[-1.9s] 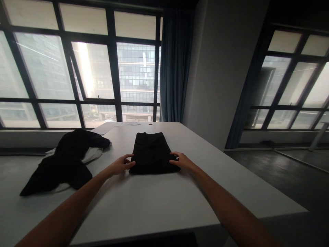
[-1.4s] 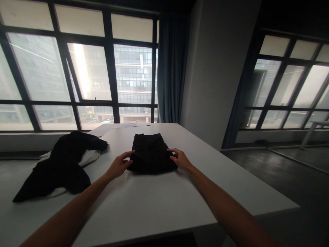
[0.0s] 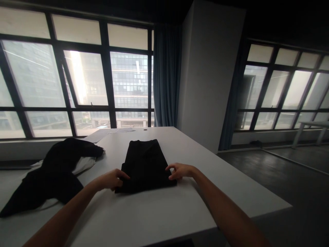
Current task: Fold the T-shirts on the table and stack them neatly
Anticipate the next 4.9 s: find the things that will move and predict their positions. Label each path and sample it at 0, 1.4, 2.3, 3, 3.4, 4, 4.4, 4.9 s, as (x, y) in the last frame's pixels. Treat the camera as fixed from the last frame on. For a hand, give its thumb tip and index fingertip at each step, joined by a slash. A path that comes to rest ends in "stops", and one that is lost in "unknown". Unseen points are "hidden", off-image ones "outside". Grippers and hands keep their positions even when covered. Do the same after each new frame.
black T-shirt with small print: (145, 167) (143, 170) (143, 169) (141, 161) (140, 162) (140, 160) (137, 161) (142, 160)
left hand: (122, 186)/(129, 179) (135, 183)/(137, 171) (120, 181)/(126, 182) (126, 154)/(125, 151) (139, 167)/(139, 161) (124, 164)/(126, 159) (122, 167)/(123, 162) (123, 169)/(124, 161)
right hand: (169, 179)/(166, 172) (154, 175)/(153, 167) (169, 172)/(163, 172) (158, 153)/(160, 151) (144, 165)/(146, 158) (135, 175)/(135, 163) (144, 164)/(146, 157) (153, 151)/(160, 147)

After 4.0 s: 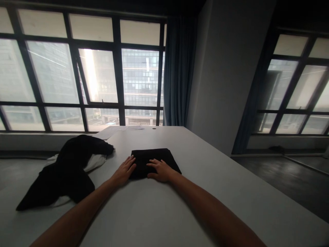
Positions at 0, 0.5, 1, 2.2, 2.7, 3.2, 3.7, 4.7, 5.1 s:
black T-shirt with small print: (152, 162) (149, 163) (152, 160) (227, 163) (235, 165) stops
black Nike T-shirt: (66, 172) (66, 172) (66, 172) (66, 172) (65, 170) (69, 171) (144, 179) (145, 176) (149, 188)
left hand: (134, 164)/(136, 157) (132, 167)/(133, 161) (133, 168)/(134, 159) (136, 170)/(136, 169) (102, 150)/(97, 147) (94, 146)/(91, 146) (150, 181)/(151, 179) (113, 162)/(110, 160) (111, 181)/(116, 172)
right hand: (146, 176)/(145, 163) (155, 165)/(157, 157) (163, 151)/(170, 147) (201, 161)/(202, 156) (209, 160)/(206, 156) (195, 160)/(195, 159) (171, 173)/(161, 165) (190, 158)/(189, 161) (199, 176)/(193, 168)

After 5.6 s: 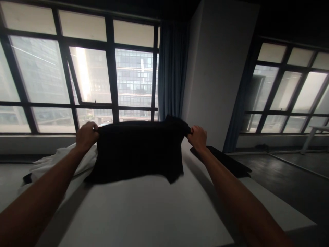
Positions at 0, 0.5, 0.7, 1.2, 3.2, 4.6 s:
black Nike T-shirt: (140, 150) (148, 160) (148, 159) (145, 161) (143, 173) (148, 186)
left hand: (95, 134)/(97, 131) (110, 169)/(110, 163) (113, 170)/(114, 160) (100, 177)/(102, 172) (96, 172)/(94, 168) (114, 164)/(114, 162)
right hand: (191, 135)/(189, 134) (190, 162)/(184, 153) (189, 167)/(180, 160) (193, 169)/(185, 168) (189, 158)/(187, 157) (173, 153)/(169, 148)

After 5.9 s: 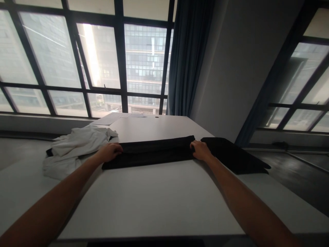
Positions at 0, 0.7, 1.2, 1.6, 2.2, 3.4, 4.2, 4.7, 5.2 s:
black Nike T-shirt: (154, 152) (154, 152) (143, 157) (151, 150) (162, 155) (162, 155) (159, 153) (157, 154) (158, 156)
left hand: (120, 152)/(123, 153) (125, 159)/(126, 151) (125, 169)/(123, 157) (129, 159)/(130, 158) (146, 177)/(148, 175) (147, 149)/(145, 149) (148, 158)/(147, 153) (144, 165)/(142, 160) (144, 170)/(144, 166)
right hand: (196, 153)/(190, 149) (184, 157)/(186, 152) (171, 150)/(173, 146) (161, 144)/(165, 143) (172, 153)/(171, 151) (176, 153)/(176, 151) (172, 156)/(171, 146) (171, 159)/(169, 148) (170, 159)/(168, 149)

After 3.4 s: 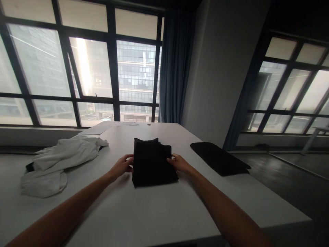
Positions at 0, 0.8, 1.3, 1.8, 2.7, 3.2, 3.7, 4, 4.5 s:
black Nike T-shirt: (153, 163) (150, 161) (148, 161) (148, 164) (147, 164) (147, 163) (149, 170) (152, 171) (160, 174)
left hand: (137, 157)/(136, 157) (138, 166)/(137, 161) (134, 173)/(133, 168) (135, 179)/(134, 175) (131, 171)/(134, 172) (133, 160)/(130, 153) (145, 177)/(147, 170) (152, 186)/(157, 175) (139, 171)/(141, 163)
right hand: (166, 159)/(166, 157) (162, 162)/(162, 153) (162, 165)/(160, 154) (160, 166)/(159, 155) (167, 166)/(162, 166) (161, 161)/(161, 154) (160, 167)/(163, 165) (163, 169)/(165, 160) (171, 166)/(169, 156)

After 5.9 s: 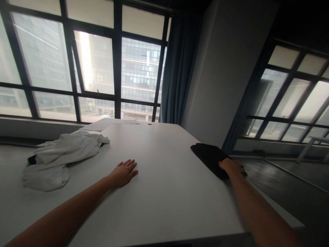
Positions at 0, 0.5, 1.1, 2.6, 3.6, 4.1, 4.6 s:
white T-shirt: (71, 148) (74, 147) (136, 156) (151, 158) (148, 172) (151, 143) (150, 149)
left hand: (139, 169)/(139, 163) (101, 143)/(97, 144) (147, 163)/(149, 158) (111, 168)/(111, 153) (112, 161)/(110, 153) (109, 123)/(106, 121) (108, 154)/(113, 147)
right hand: (219, 158)/(223, 157) (183, 157)/(185, 154) (170, 162)/(169, 152) (194, 163)/(196, 161) (185, 165)/(181, 158) (192, 131)/(192, 127) (186, 156)/(185, 153)

